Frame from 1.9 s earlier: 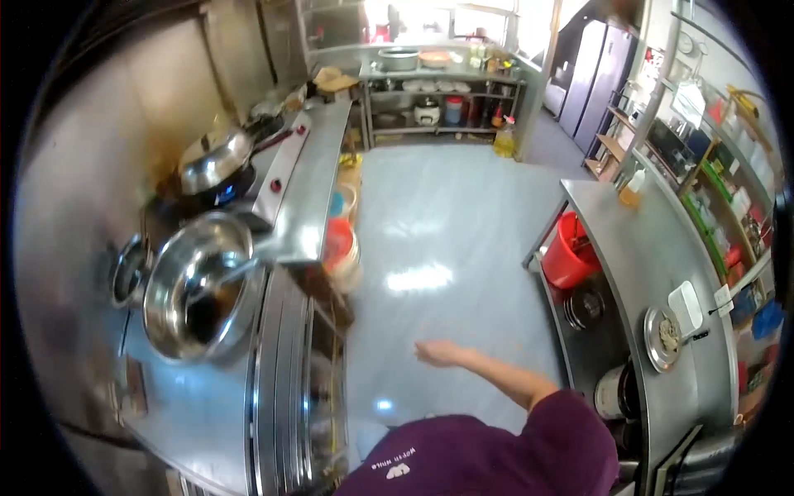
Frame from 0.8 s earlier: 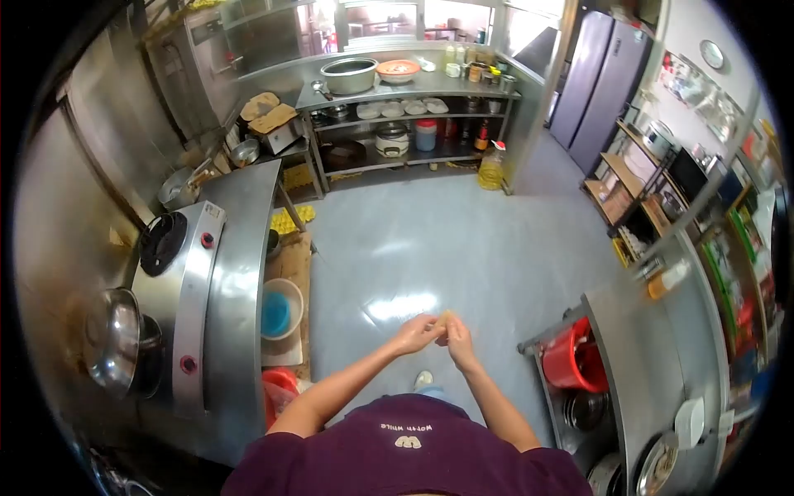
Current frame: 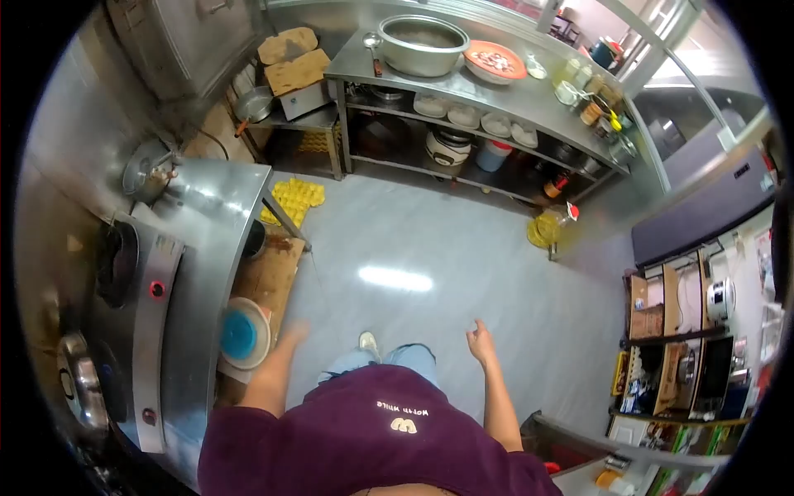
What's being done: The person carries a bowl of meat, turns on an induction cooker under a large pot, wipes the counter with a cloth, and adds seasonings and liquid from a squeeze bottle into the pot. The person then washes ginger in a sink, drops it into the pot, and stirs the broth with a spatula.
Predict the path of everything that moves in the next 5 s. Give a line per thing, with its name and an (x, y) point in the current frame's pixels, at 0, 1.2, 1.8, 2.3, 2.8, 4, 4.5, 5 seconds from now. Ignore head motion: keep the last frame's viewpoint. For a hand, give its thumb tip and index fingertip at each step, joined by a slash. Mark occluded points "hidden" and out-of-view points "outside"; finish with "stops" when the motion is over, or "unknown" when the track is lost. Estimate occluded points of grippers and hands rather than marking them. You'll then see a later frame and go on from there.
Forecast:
yellow piece of ginger: hidden (363, 156) (387, 146) (387, 147) (387, 148) (387, 148) (390, 147) (374, 142)
cleaver with a black handle: hidden (383, 133) (402, 133) (388, 143) (391, 138) (411, 140) (402, 148) (374, 163)
left hand: (309, 325)/(307, 324) (365, 156)/(362, 161) (384, 146)/(379, 145) (360, 154)/(359, 157) (357, 154)/(355, 157) (381, 142)/(378, 140) (389, 148)/(381, 142) (348, 158)/(351, 156)
right hand: (467, 332)/(476, 320) (393, 153)/(396, 146) (410, 146)/(415, 139) (407, 158)/(407, 153) (408, 155)/(409, 149) (420, 153)/(420, 155) (406, 163)/(407, 165) (394, 176)/(393, 171)

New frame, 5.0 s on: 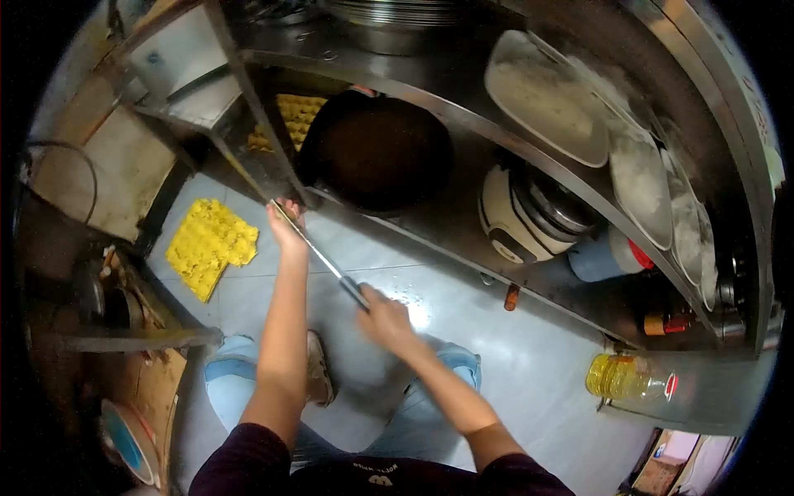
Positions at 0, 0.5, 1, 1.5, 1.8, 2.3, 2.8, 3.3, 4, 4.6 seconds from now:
yellow piece of ginger: (327, 181) (209, 184) hidden hidden hidden hidden hidden hidden hidden hidden
cleaver with a black handle: (315, 249) (387, 144) hidden hidden hidden hidden hidden hidden hidden hidden
left hand: (270, 205)/(285, 197) (186, 178)/(216, 144) unknown
right hand: (364, 302)/(366, 284) (408, 198)/(413, 178) unknown

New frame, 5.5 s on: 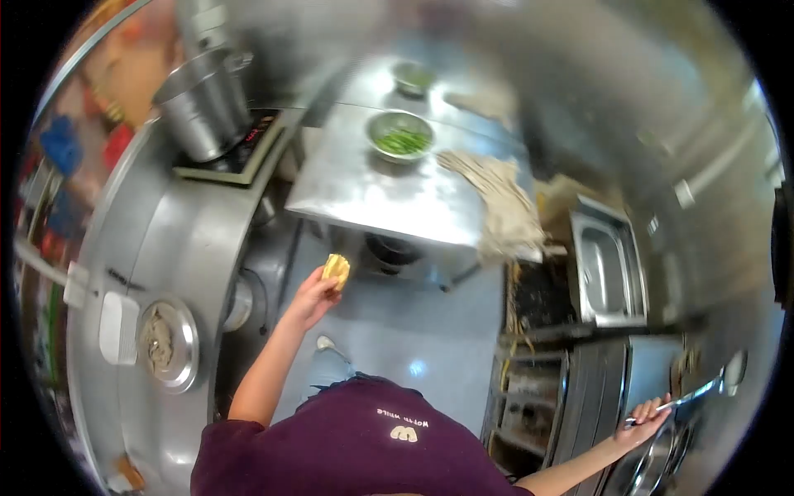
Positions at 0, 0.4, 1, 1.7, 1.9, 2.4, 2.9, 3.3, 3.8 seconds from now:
yellow piece of ginger: (335, 269) (194, 190) (157, 81) (192, 96) stops
long-handled steel spatula: (695, 394) (381, 56) (287, 24) (248, 33) (219, 55) (193, 81) (209, 62) (206, 57) (192, 83)
left hand: (333, 280)/(336, 266) (194, 194)/(195, 186) (160, 86)/(157, 84) (183, 81)/(186, 77) (154, 76)/(155, 78) (207, 153)/(208, 150) (261, 140)/(255, 127) (262, 134)/(257, 125) (190, 130)/(196, 133)
right hand: (669, 407)/(667, 393) (411, 104)/(386, 122) (314, 41)/(309, 56) (262, 29)/(272, 31) (243, 37)/(240, 34) (210, 65)/(206, 68) (224, 44)/(217, 47) (223, 36)/(216, 38) (206, 69)/(206, 71)

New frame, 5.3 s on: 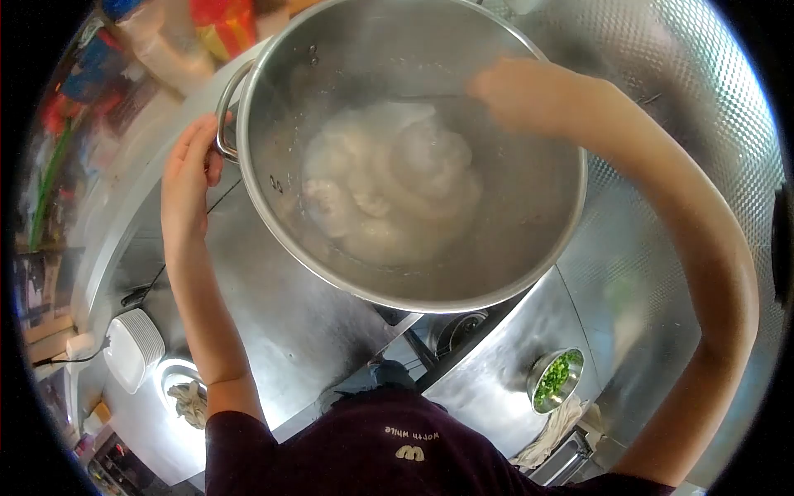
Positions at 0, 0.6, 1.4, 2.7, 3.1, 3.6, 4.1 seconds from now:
long-handled steel spatula: (440, 99) (447, 110) (456, 123) (467, 207) (428, 167) (466, 125) (452, 174)
right hand: (504, 107)/(493, 103) (520, 218)/(508, 219) (515, 118)/(516, 113) (605, 216)/(603, 198) (527, 163)/(514, 139) (517, 119)/(512, 110) (516, 161)/(502, 149)

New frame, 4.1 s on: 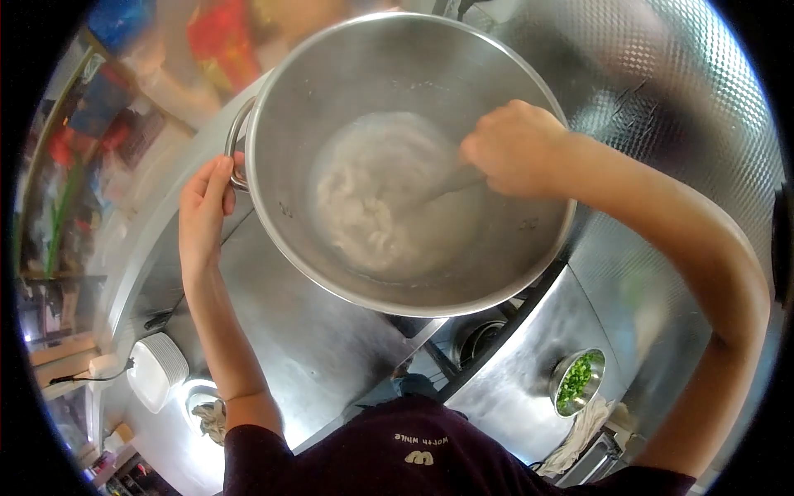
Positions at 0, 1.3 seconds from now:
right hand: (506, 168)/(492, 159) (508, 193)/(512, 191)

